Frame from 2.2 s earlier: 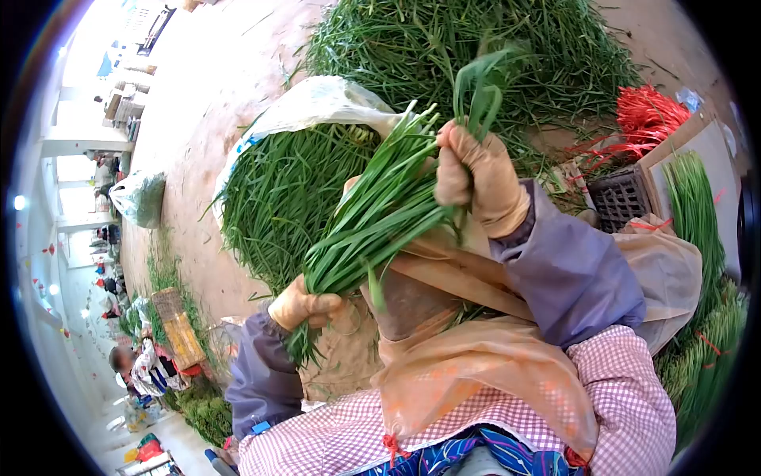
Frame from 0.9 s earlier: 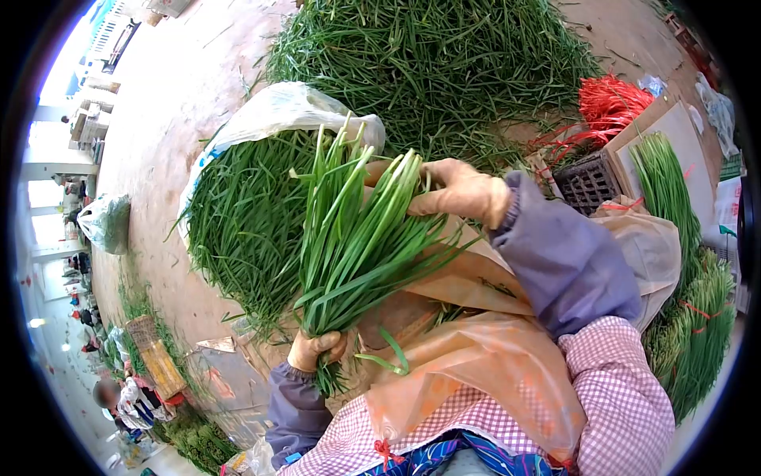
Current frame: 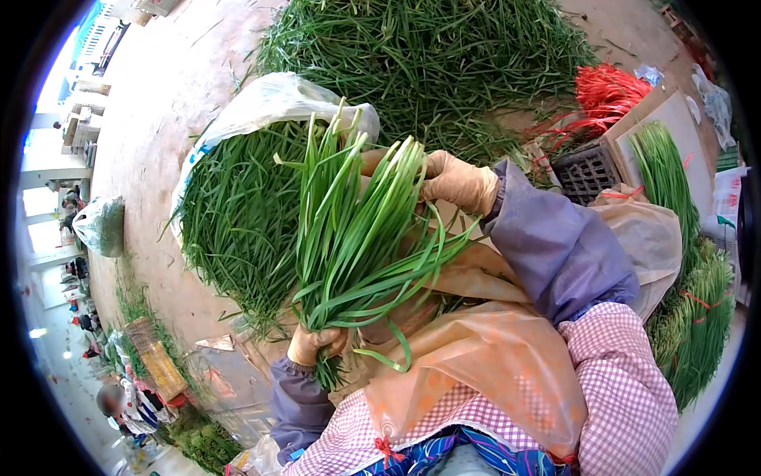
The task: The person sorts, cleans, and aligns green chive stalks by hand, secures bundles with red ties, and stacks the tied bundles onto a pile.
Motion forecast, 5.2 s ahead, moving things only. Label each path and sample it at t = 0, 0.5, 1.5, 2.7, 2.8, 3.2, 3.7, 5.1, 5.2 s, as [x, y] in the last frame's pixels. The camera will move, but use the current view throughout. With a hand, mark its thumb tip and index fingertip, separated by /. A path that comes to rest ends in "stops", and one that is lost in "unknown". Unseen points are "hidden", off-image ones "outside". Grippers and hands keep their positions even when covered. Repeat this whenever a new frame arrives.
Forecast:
bunch of green chives: [352, 236] [364, 231] [367, 240] [368, 239] [367, 241] [376, 232] [441, 276] [463, 274] [454, 274]
left hand: [336, 329]/[344, 324] [342, 327]/[344, 319] [345, 326]/[346, 309] [347, 330]/[349, 325] [344, 334]/[349, 331] [361, 334]/[365, 329] [391, 369]/[383, 317] [466, 303]/[473, 255] [462, 297]/[470, 251]
right hand: [406, 196]/[390, 188] [423, 127]/[420, 94] [392, 164]/[389, 149] [489, 142]/[488, 120] [485, 179]/[480, 182] [476, 218]/[458, 249] [469, 166]/[412, 174] [575, 128]/[568, 100] [484, 287]/[474, 239]

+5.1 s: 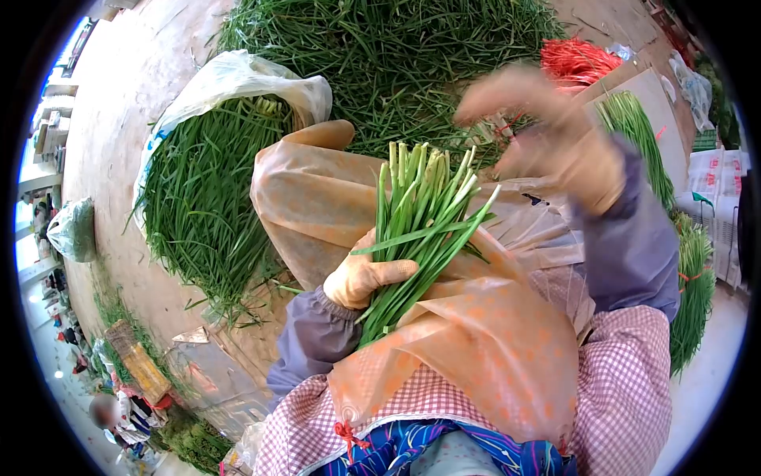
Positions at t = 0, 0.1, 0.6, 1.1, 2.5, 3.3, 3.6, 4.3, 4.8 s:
bunch of green chives: [416, 238] [406, 239] [407, 239] [405, 238] [407, 237] [426, 237] [415, 242] [430, 236] [425, 215]
left hand: [420, 268]/[427, 219] [415, 262]/[424, 215] [417, 286]/[427, 223] [381, 249]/[415, 228] [407, 268]/[420, 228] [427, 260]/[442, 215] [447, 268]/[447, 230] [461, 252]/[472, 202] [447, 206]/[449, 177]
right hand: [531, 83]/[520, 53] [439, 251]/[424, 200] [453, 131]/[443, 141] [464, 151]/[459, 122] [496, 49]/[480, 46] [529, 209]/[482, 160] [424, 179]/[414, 122] [563, 64]/[470, 30] [485, 178]/[438, 153]

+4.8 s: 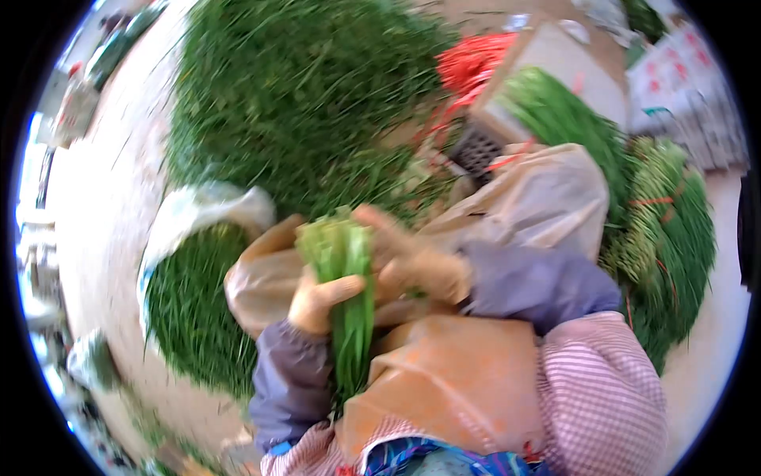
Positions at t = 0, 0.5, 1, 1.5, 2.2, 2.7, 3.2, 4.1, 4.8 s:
bunch of green chives: [347, 292] [437, 180] [667, 107] [664, 118] [669, 137] [671, 132] [642, 107] hidden hidden
left hand: [356, 281]/[361, 250] [364, 77]/[371, 68] [467, 123]/[464, 125] [592, 118]/[576, 96] [426, 131]/[428, 107] [629, 188]/[633, 169] [421, 185]/[412, 155] [256, 333]/[248, 315] [202, 402]/[203, 399]
right hand: [377, 246]/[345, 235] [426, 221]/[404, 182] [656, 106]/[652, 89] [657, 120]/[649, 106] [674, 120]/[656, 98] [679, 115]/[655, 90] [635, 108]/[635, 88] [306, 186]/[279, 160] [171, 354]/[162, 354]

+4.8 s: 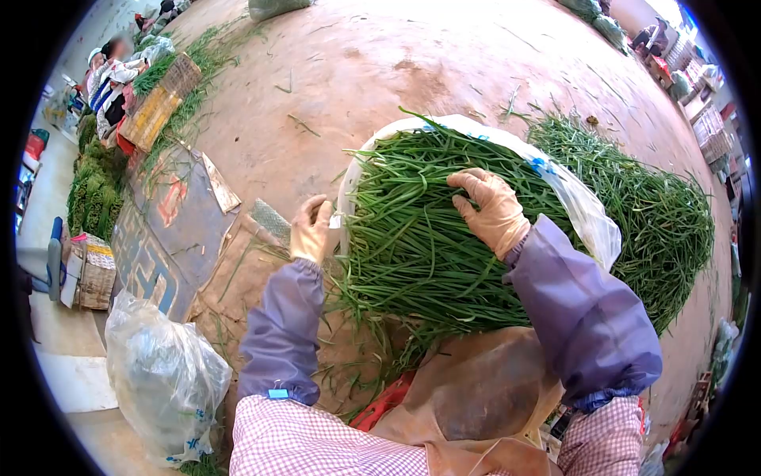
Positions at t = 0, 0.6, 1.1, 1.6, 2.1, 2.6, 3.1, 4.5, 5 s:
bunch of green chives: hidden [426, 257] [417, 267] [419, 279] [429, 259] [443, 268] [437, 290] [427, 348] [496, 316]
left hand: [326, 204]/[323, 199] [338, 217]/[340, 213] [311, 295]/[312, 285] [364, 319]/[378, 315] [362, 333]/[366, 329] [399, 350]/[382, 337] [433, 334]/[413, 317] [430, 356]/[447, 334] [506, 354]/[511, 327]
right hand: [456, 203]/[453, 181] [428, 267]/[415, 211] [437, 276]/[421, 247] [425, 317]/[415, 267] [445, 284]/[444, 253] [461, 282]/[464, 260] [458, 318]/[455, 287] outside/[496, 469] [479, 362]/[515, 286]

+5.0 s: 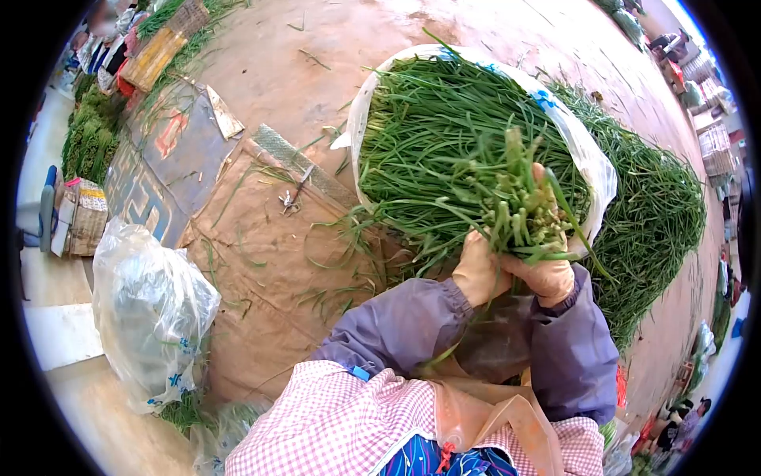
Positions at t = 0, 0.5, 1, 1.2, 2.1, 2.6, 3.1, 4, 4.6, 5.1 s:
bunch of green chives: [505, 214] [567, 273] [560, 355] [570, 370] [583, 383] [586, 364] [547, 342] [590, 319] [636, 308] [597, 312]
left hand: [512, 263]/[517, 234] [509, 273]/[510, 215] [648, 291]/[645, 241] [595, 347]/[611, 315] [649, 362]/[655, 321] [577, 391]/[580, 363] [567, 354]/[554, 353] [576, 343]/[573, 338] [627, 323]/[623, 310] [527, 363]/[529, 345]
right hand: [492, 253]/[527, 171] [656, 265]/[639, 224] [647, 340]/[641, 294] [649, 353]/[643, 324] [625, 381]/[627, 351] [617, 356]/[612, 337] [559, 325]/[544, 316] [593, 319]/[590, 301] [627, 335]/[615, 300] [622, 321]/[621, 307]

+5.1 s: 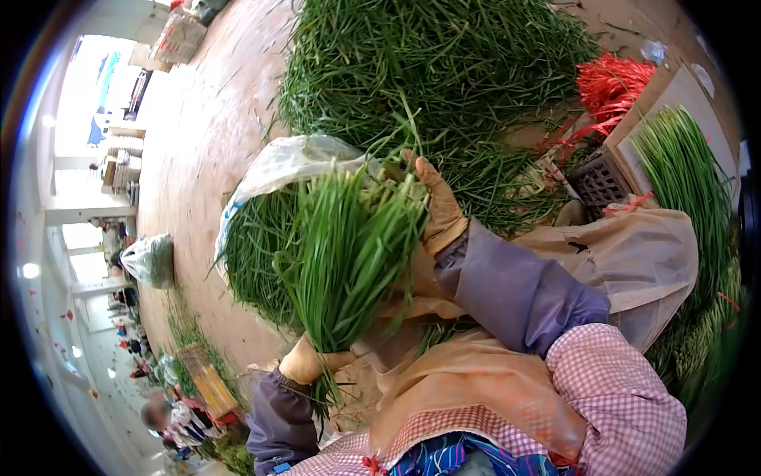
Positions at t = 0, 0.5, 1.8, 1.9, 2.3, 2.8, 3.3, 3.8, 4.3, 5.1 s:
bunch of green chives: [345, 256] [356, 277] [359, 279] [359, 279] [364, 282] [364, 281] [370, 282] [376, 283] [378, 281] [389, 294]
left hand: [355, 356]/[354, 338] [364, 365]/[363, 349] [359, 368]/[372, 357] [361, 368]/[372, 358] [366, 370]/[371, 357] [365, 367]/[371, 346] [363, 368]/[370, 348] [363, 368]/[372, 340] [363, 373]/[375, 340] [369, 370]/[372, 344]
right hand: [418, 159]/[393, 165] [401, 189]/[405, 173] [432, 253]/[431, 245] [431, 250]/[428, 241] [413, 217]/[417, 185] [382, 246]/[378, 232] [465, 174]/[476, 144] [444, 156]/[444, 167] [422, 203]/[417, 208] [456, 142]/[451, 138]

